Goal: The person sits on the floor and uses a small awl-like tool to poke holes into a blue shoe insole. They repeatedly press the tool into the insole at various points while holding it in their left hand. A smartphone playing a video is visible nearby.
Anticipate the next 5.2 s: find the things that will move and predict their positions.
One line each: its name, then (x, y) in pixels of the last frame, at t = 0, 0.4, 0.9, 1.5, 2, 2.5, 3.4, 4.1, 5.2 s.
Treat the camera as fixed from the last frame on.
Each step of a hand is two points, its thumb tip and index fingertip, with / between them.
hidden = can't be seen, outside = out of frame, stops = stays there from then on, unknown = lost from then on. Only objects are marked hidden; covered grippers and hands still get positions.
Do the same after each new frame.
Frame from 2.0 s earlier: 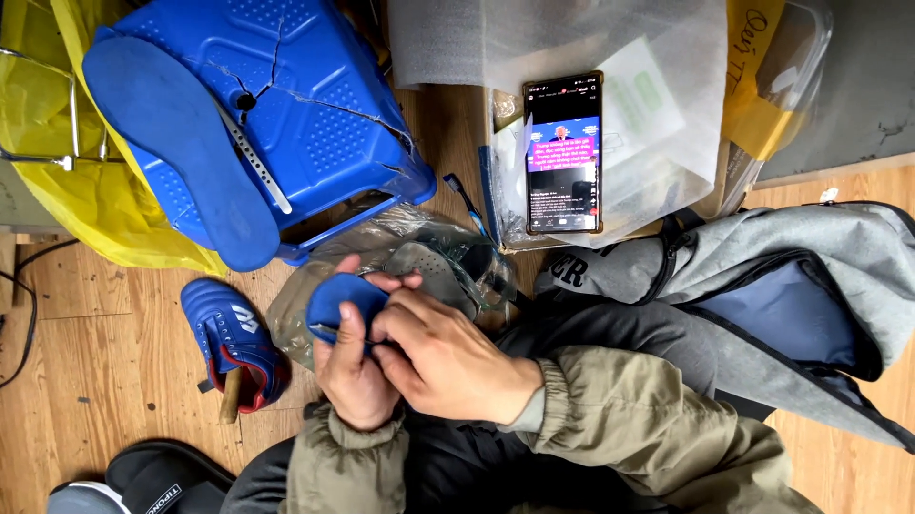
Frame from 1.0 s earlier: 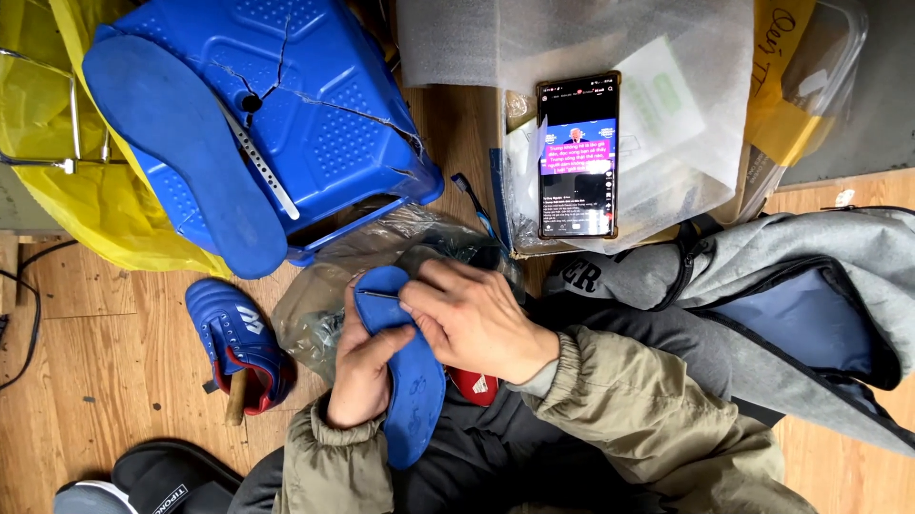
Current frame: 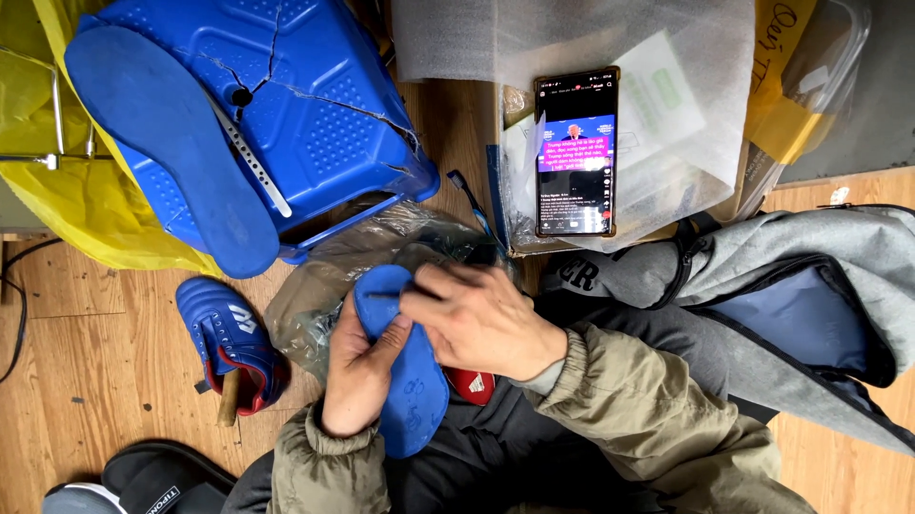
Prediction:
small metal awl tool: (396, 298) (395, 304) (401, 289) (414, 283) (630, 131) (630, 128) (639, 122) (596, 148) (656, 110)
left hand: (406, 322)/(399, 282) (411, 324)/(401, 284) (417, 347)/(403, 280) (421, 334)/(403, 280) (409, 317)/(403, 283) (422, 327)/(402, 278) (428, 332)/(405, 283) stops
right hand: (430, 307)/(418, 308) (439, 322)/(423, 316) (438, 322)/(426, 304) (458, 300)/(439, 288) (643, 145)/(643, 155) (640, 144)/(642, 150) (649, 139)/(649, 146) (602, 159)/(593, 159) (659, 126)/(663, 132)

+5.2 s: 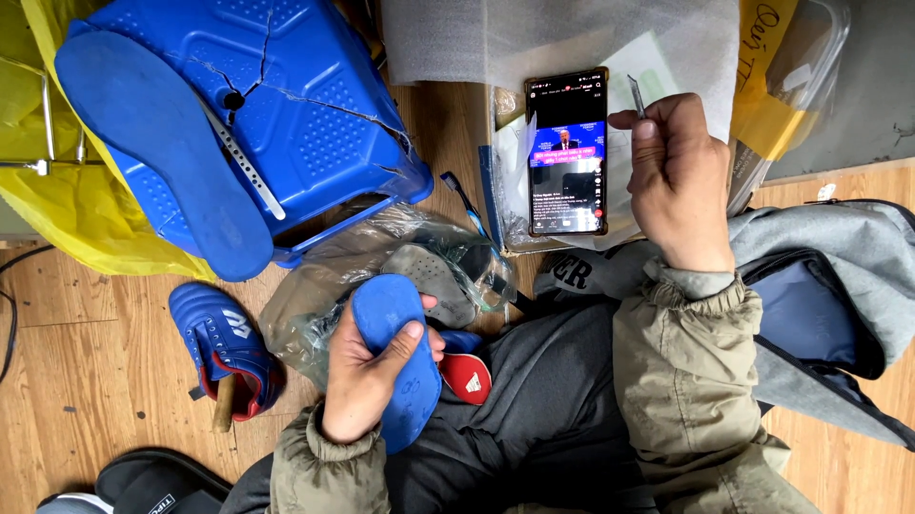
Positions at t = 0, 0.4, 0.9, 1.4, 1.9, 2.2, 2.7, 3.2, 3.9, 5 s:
small metal awl tool: (639, 107) (639, 107) (637, 106) (649, 118) (656, 114) (431, 294) (418, 313) (421, 299) (431, 325) (588, 194)
left hand: (419, 331)/(402, 287) (420, 331)/(404, 288) (420, 329)/(407, 289) (420, 330)/(407, 289) (419, 329)/(406, 289) (400, 365)/(392, 275) (370, 322)/(394, 277) (367, 322)/(399, 279) (366, 322)/(394, 272) (380, 312)/(405, 288)
right hand: (643, 123)/(647, 128) (643, 125)/(646, 127) (641, 124)/(644, 126) (657, 140)/(654, 141) (658, 132)/(663, 138) (464, 294)/(448, 296) (458, 320)/(451, 329) (471, 306)/(453, 308) (478, 317)/(462, 337) (606, 202)/(608, 205)

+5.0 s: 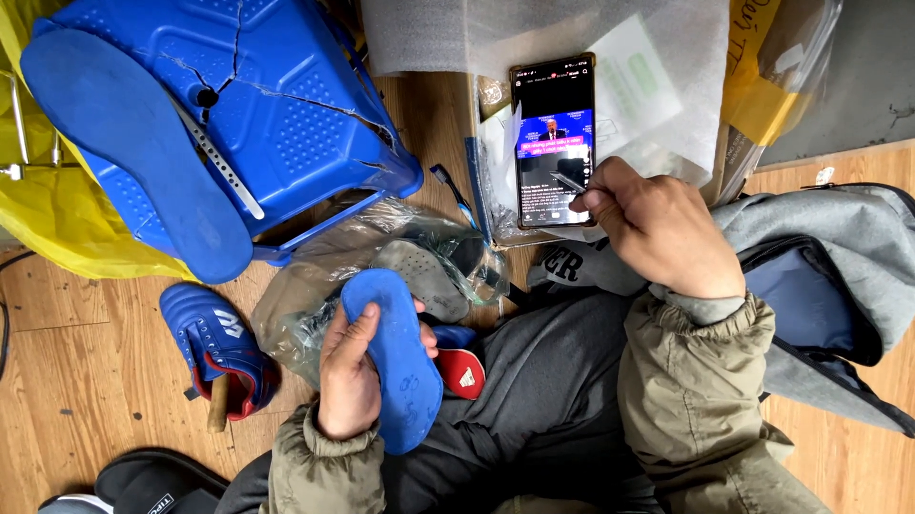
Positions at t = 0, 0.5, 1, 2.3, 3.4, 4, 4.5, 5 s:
blue shoe insole: (399, 360) (395, 362) (402, 364) (402, 368) (377, 373) (356, 363) (345, 359) (382, 356)
small metal awl tool: (575, 187) (596, 173) (416, 297) (412, 318) (440, 275) (418, 302) (396, 347) (439, 344)
left hand: (367, 311)/(392, 286) (367, 314)/(388, 287) (316, 313)/(403, 286) (328, 324)/(397, 285) (295, 338)/(372, 288) (328, 333)/(330, 298) (308, 325)/(302, 320) (302, 367)/(312, 352)
right hand: (594, 194)/(596, 198) (607, 184)/(614, 197) (461, 304)/(450, 302) (454, 319)/(445, 328) (478, 299)/(461, 299) (443, 296)/(442, 303) (418, 351)/(414, 352) (467, 348)/(463, 341)

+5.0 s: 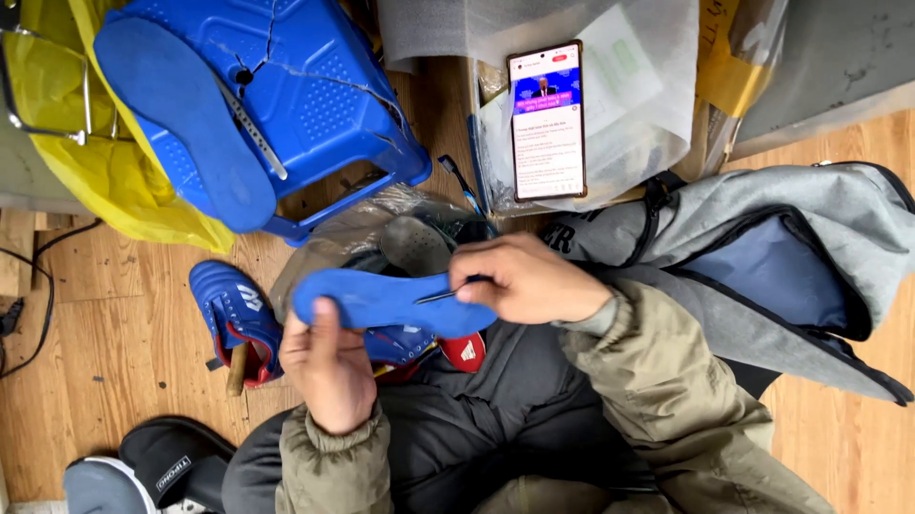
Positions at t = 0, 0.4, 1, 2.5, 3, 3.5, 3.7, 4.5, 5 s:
blue shoe insole: (393, 301) (500, 434) (512, 400) (469, 424) (485, 398) (468, 364) (468, 360) (455, 367) (460, 370)
small metal awl tool: (445, 294) (542, 401) (545, 389) (475, 492) (498, 449) (485, 378) (479, 396) (489, 439) (455, 440)
left hand: (322, 306)/(331, 296) (461, 483)/(485, 398) outside/(495, 370) outside/(447, 411) outside/(461, 386) (452, 483)/(447, 341) (452, 484)/(447, 346) (439, 510)/(426, 358) (444, 496)/(433, 352)
right hand: (470, 300)/(466, 292) (587, 387)/(581, 387) (560, 381)/(558, 382) (525, 496)/(491, 486) (542, 454)/(503, 441) (520, 379)/(502, 381) (529, 391)/(494, 388) (520, 442)/(494, 428) (498, 450)/(467, 431)

